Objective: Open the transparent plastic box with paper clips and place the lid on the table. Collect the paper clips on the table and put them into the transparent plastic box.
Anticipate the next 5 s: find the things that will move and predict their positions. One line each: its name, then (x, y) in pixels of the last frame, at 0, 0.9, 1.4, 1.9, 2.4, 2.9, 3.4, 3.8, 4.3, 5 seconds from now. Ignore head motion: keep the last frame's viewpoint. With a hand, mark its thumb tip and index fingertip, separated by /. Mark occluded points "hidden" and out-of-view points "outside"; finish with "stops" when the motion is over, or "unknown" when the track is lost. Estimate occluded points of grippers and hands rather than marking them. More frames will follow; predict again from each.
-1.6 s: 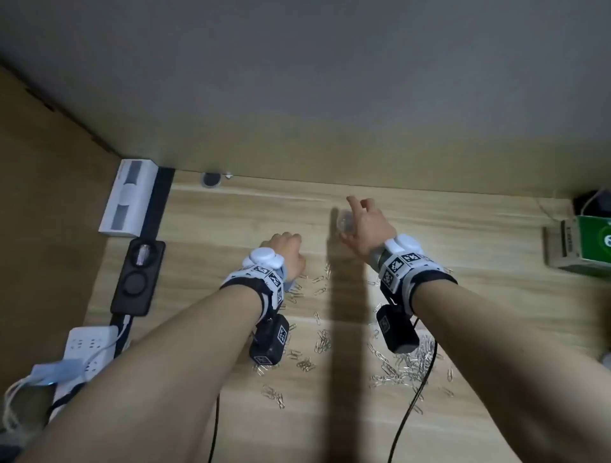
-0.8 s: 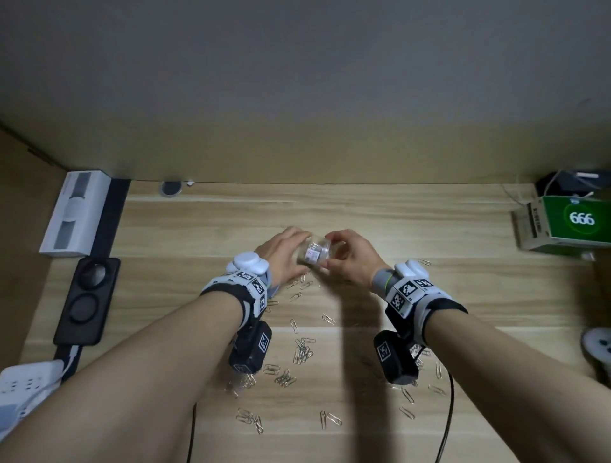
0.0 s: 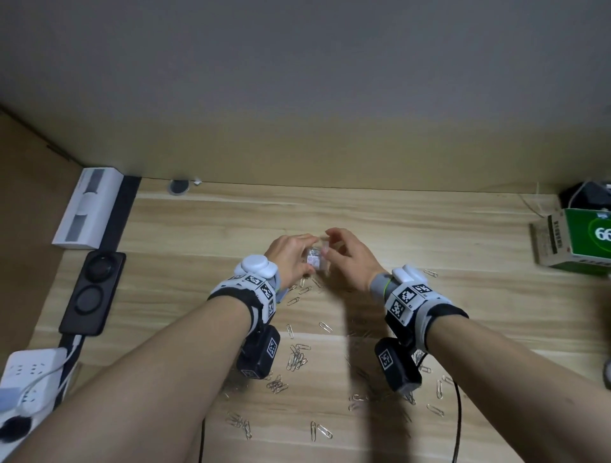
round transparent plastic box: (312, 256) (309, 245) (305, 238) stops
round transparent lid: (324, 252) (343, 239) (353, 231) stops
pile of silver paper clips: (305, 363) (305, 363) (305, 363) (305, 363) (281, 361) (299, 361) (302, 345) (260, 357) (291, 343) (305, 358)
left hand: (313, 272)/(319, 241) (309, 264)/(304, 228) (309, 255)/(292, 219) (275, 292)/(248, 262) (241, 310)/(220, 288) (293, 303)/(286, 273) (297, 316)/(311, 294) (245, 330)/(216, 302) (288, 317)/(282, 303) (309, 231)/(307, 228)
right hand: (322, 250)/(326, 234) (337, 252)/(343, 225) (363, 232)/(376, 216) (370, 280)/(382, 264) (342, 278)/(356, 255) (361, 292)/(356, 277) (343, 289)/(354, 266) (287, 337)/(295, 296) (320, 309)/(320, 308) (335, 253)/(340, 250)

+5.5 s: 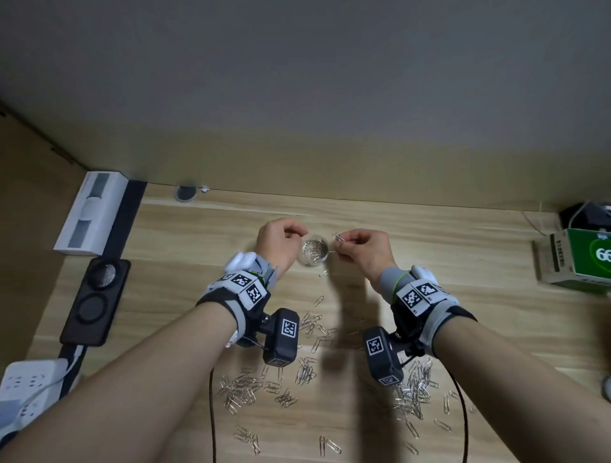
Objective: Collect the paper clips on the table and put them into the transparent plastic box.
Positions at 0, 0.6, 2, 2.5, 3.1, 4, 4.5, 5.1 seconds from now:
pile of silver paper clips: (315, 368) (315, 368) (313, 352) (332, 355) (302, 361) (309, 371) (340, 375) (333, 386)
left hand: (295, 239)/(309, 236) (275, 262)/(289, 259) (264, 307)/(271, 279) (287, 320)/(290, 288) (270, 343)/(258, 306) (280, 348)/(285, 323) (326, 354)/(321, 334) (323, 318)/(321, 316)
right hand: (334, 246)/(339, 242) (317, 244)/(309, 243) (361, 299)/(340, 273) (383, 305)/(390, 268) (340, 349)/(323, 316) (322, 356)/(326, 336) (363, 339)/(365, 338) (358, 305)/(362, 306)

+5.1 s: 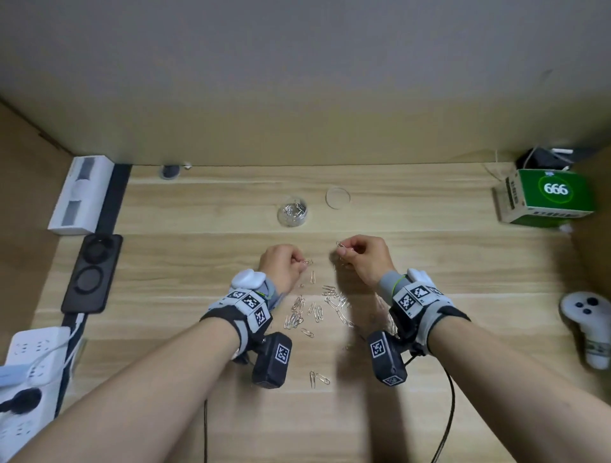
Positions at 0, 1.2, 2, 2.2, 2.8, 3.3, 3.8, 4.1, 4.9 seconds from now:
pile of silver paper clips: (317, 310) (317, 310) (313, 303) (313, 308) (330, 327) (328, 320) (325, 321) (324, 319) (314, 316)
left hand: (305, 266)/(303, 264) (267, 217)/(274, 211) (301, 291)/(315, 287) (291, 295)/(307, 292) (235, 327)/(223, 322) (309, 346)/(305, 325) (307, 339)/(306, 337) (307, 319)/(308, 318) (304, 199)/(301, 198)
right hand: (336, 252)/(339, 251) (298, 190)/(291, 186) (338, 275)/(321, 273) (351, 280)/(334, 282) (413, 324)/(428, 315) (341, 339)/(350, 328) (338, 332)/(345, 330) (346, 312)/(342, 311) (333, 250)/(336, 255)

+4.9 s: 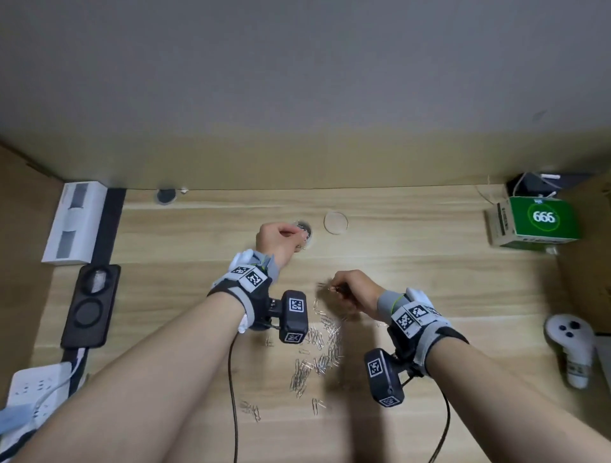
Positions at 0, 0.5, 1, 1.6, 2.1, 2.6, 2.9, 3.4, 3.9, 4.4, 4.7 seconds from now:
pile of silver paper clips: (317, 351) (317, 351) (317, 351) (317, 351) (317, 351) (317, 351) (336, 352) (326, 358) (310, 353) (313, 362) (317, 360)
left hand: (305, 234)/(301, 233) (295, 230)/(302, 219) (268, 234)/(280, 227) (252, 243)/(265, 240) (258, 258)/(270, 254) (294, 326)/(297, 295) (320, 352)/(330, 322) (266, 357)/(273, 341) (243, 393)/(223, 371) (311, 393)/(299, 344) (312, 370)/(305, 349)
right hand: (333, 284)/(337, 291) (330, 257)/(342, 264) (317, 234)/(324, 236) (296, 220)/(300, 229) (327, 232)/(322, 237) (383, 310)/(383, 299) (366, 345)/(356, 341) (430, 355)/(442, 346) (331, 346)/(325, 336) (383, 367)/(397, 352) (378, 382)/(383, 370)

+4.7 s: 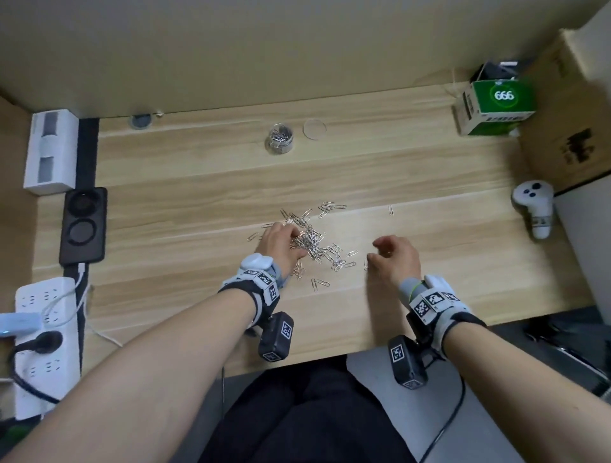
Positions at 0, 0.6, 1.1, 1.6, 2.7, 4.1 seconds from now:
pile of silver paper clips: (311, 241) (293, 244) stops
left hand: (308, 253)/(299, 237) (282, 245)/(277, 244) (282, 204)/(277, 203) (284, 138)/(281, 137) (248, 136)/(251, 138) (281, 120)/(278, 124)
right hand: (369, 258)/(373, 248) (302, 249)/(305, 240) (310, 215)/(313, 216) (316, 162)/(323, 168) (290, 115)/(283, 119) (309, 147)/(307, 139)

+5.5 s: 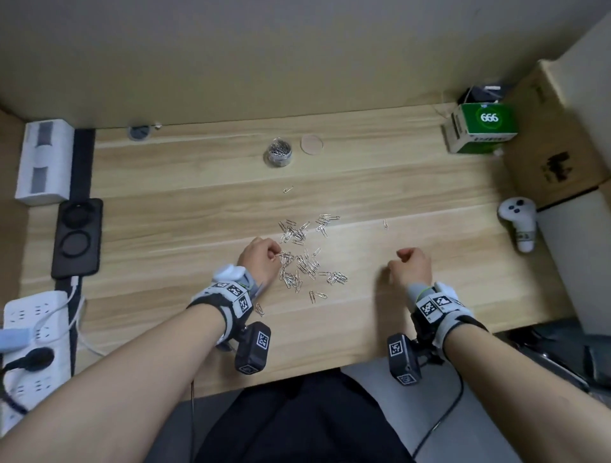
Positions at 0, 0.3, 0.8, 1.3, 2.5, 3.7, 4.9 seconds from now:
pile of silver paper clips: (301, 260) (305, 264) (306, 261) (306, 263) (303, 262) (287, 252) (287, 253)
left hand: (276, 260)/(282, 255) (289, 271)/(293, 261) (287, 236)/(292, 225) (292, 204)/(296, 189) (304, 286)/(295, 249) (282, 228)/(279, 228) (263, 144)/(260, 148)
right hand: (393, 265)/(395, 256) (360, 272)/(352, 262) (382, 244)/(390, 229) (337, 212)/(328, 207) (339, 252)/(332, 245) (307, 246)/(310, 246) (288, 151)/(289, 146)

